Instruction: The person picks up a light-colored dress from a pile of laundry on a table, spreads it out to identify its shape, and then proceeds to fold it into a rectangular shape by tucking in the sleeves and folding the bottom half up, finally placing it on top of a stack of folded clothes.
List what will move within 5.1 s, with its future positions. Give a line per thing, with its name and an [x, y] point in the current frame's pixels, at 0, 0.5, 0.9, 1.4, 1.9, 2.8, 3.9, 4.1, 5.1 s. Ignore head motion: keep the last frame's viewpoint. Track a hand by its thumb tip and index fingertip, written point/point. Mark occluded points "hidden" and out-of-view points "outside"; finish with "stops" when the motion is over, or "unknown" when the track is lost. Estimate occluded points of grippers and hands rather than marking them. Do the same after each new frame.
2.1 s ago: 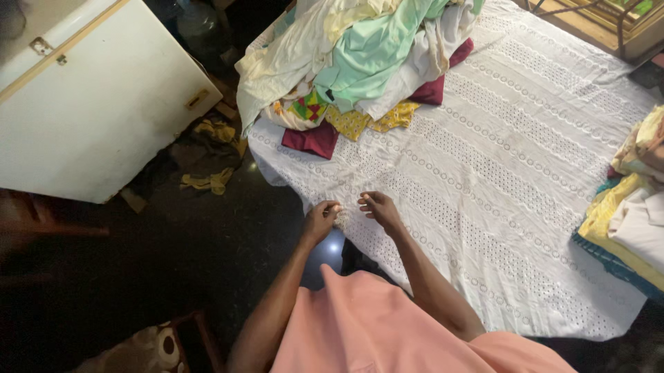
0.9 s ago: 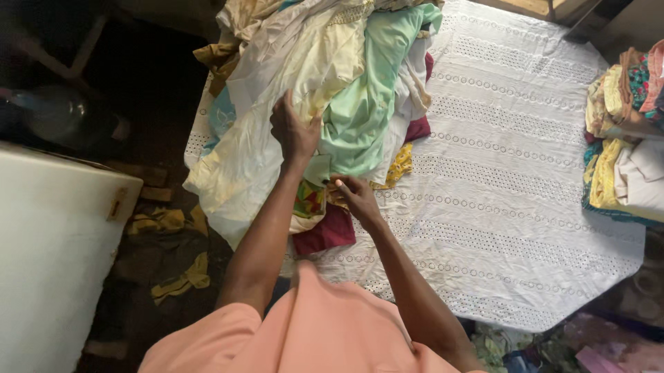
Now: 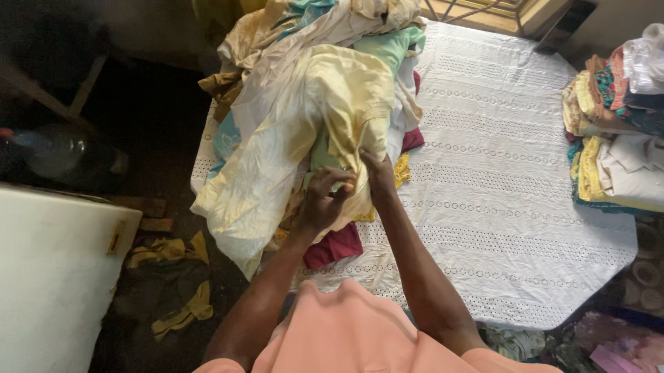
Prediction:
pale yellow dress: [311, 109] [316, 126] [308, 160] [295, 197] [313, 238] outside outside outside outside
left hand: [352, 186]/[349, 182] [357, 185]/[370, 147] [373, 199]/[369, 201] [401, 265]/[394, 248] [375, 302]/[370, 277] outside outside outside outside
right hand: [362, 151]/[361, 144] [395, 205]/[393, 191] [435, 201]/[414, 185] [382, 224]/[361, 221] [414, 247]/[393, 240] outside outside outside outside

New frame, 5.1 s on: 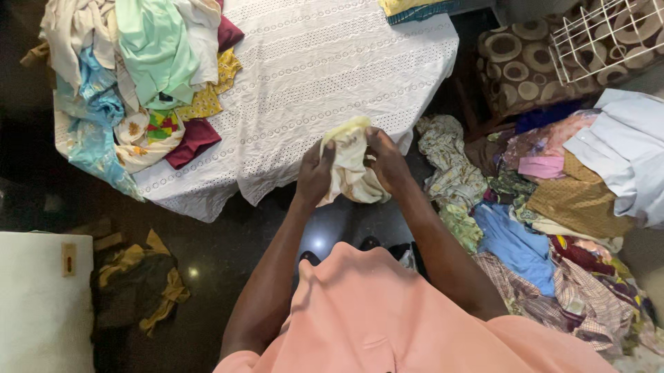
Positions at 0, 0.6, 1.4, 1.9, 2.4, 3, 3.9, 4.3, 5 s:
pale yellow dress: [351, 166] [334, 161] [296, 172] [303, 185] [303, 188] [328, 180] [344, 153] [361, 155] [330, 119]
left hand: [337, 143]/[348, 140] [294, 131]/[304, 145] [296, 136]/[281, 144] [291, 141]/[283, 145] [299, 140]/[291, 145] [283, 177]/[285, 156] [282, 122]/[282, 134] [298, 164]/[287, 153] [236, 91]/[235, 98]
right hand: [370, 131]/[361, 134] [380, 143]/[381, 129] [379, 137]/[383, 107] [336, 201]/[329, 185] [324, 207]/[319, 181] [390, 140]/[381, 129] [402, 98]/[399, 110] [417, 91]/[415, 96] [397, 47]/[395, 52]

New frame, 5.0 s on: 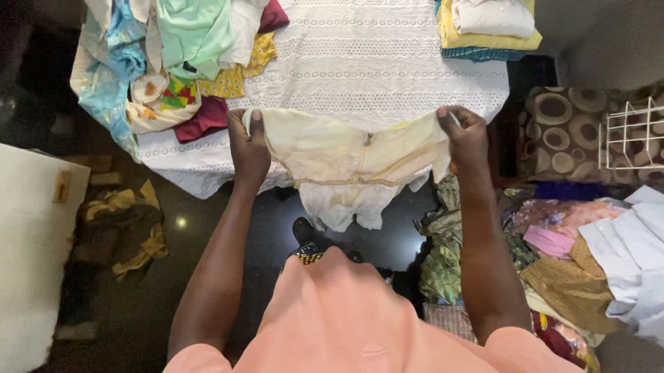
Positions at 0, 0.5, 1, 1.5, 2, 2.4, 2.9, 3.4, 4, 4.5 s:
pale yellow dress: [348, 166] [349, 89] [338, 35] [334, 62] [335, 66] [328, 60] [328, 65] [325, 58] [325, 61] [328, 63]
left hand: [258, 113]/[256, 117] [264, 3]/[260, 6] outside outside [268, 3]/[264, 4] outside [268, 8]/[264, 15] outside [269, 24]/outside [259, 20]/[243, 2]
right hand: [440, 112]/[437, 114] outside/[469, 8] outside outside outside/[334, 2] outside/[306, 15] [297, 3]/[315, 27] outside [303, 5]/outside [328, 1]/outside

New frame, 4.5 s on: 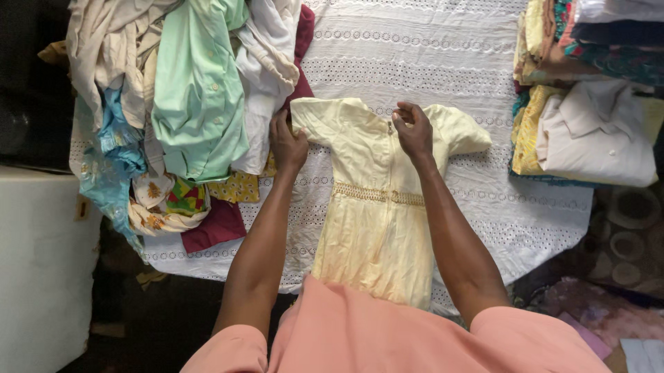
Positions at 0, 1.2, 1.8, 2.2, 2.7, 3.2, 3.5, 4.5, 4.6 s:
pale yellow dress: [379, 197] [417, 203] [421, 203] [416, 206] [419, 199] [403, 204] [397, 208] [379, 235] [381, 235]
left hand: [302, 129]/[284, 106] [427, 161]/[419, 142] [438, 129]/[425, 115] [437, 130]/[424, 126] [438, 118]/[438, 106] [360, 202]/[345, 188] [344, 205]/[337, 207] [307, 274]/[306, 271] [310, 274]/[307, 272]
right hand: [394, 114]/[400, 103] [497, 136]/[502, 140] [488, 154]/[490, 150] [497, 154]/[516, 137] [501, 153]/[519, 146] [444, 198]/[452, 200] [447, 208]/[454, 212] [443, 278]/[441, 284] [445, 279]/[442, 284]

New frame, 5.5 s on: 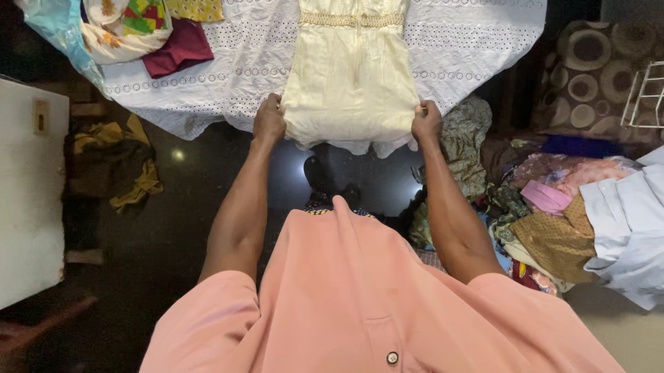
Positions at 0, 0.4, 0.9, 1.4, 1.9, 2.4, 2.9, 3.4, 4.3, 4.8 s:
pale yellow dress: [351, 62] [357, 45] [363, 30] [371, 24] [371, 17] [359, 23] [369, 22] [343, 26] [345, 25] [339, 11]
left hand: [282, 106]/[280, 100] [313, 88]/[308, 74] [398, 38]/[406, 19] [427, 4]/outside outside outside outside outside outside [375, 22]/[381, 1]
right hand: [417, 105]/[419, 104] [413, 93]/[417, 94] [420, 40]/[420, 49] [420, 39]/[422, 46] [419, 37]/[423, 42] [416, 40]/[423, 46] [402, 28]/[412, 23] [378, 28]/[382, 7] [372, 32]/[374, 4] [373, 34]/[386, 10]

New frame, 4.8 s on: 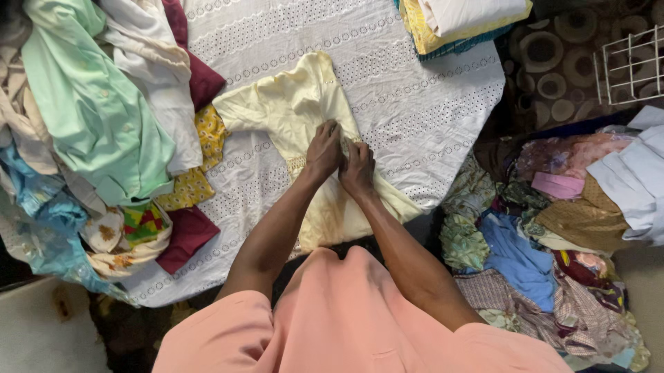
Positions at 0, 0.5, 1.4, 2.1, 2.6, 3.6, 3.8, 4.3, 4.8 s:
pale yellow dress: [306, 150] [332, 169] [335, 184] [341, 191] [322, 171] [318, 154] [320, 153] [319, 151] [314, 155]
left hand: [341, 145]/[340, 127] [344, 144]/[346, 129] [353, 227]/[362, 211] [360, 233]/[364, 210] [348, 219]/[352, 207] [282, 104]/[281, 116] [287, 100]/[275, 115] [293, 104]/[281, 92] [319, 113]/[313, 101]
right hand: [344, 160]/[348, 138] [386, 217]/[388, 204] [371, 235]/[372, 224] [376, 262]/[374, 257] [361, 204]/[362, 198] [312, 92]/[296, 81] [300, 86]/[292, 77] [295, 94]/[285, 74] [312, 89]/[305, 80]

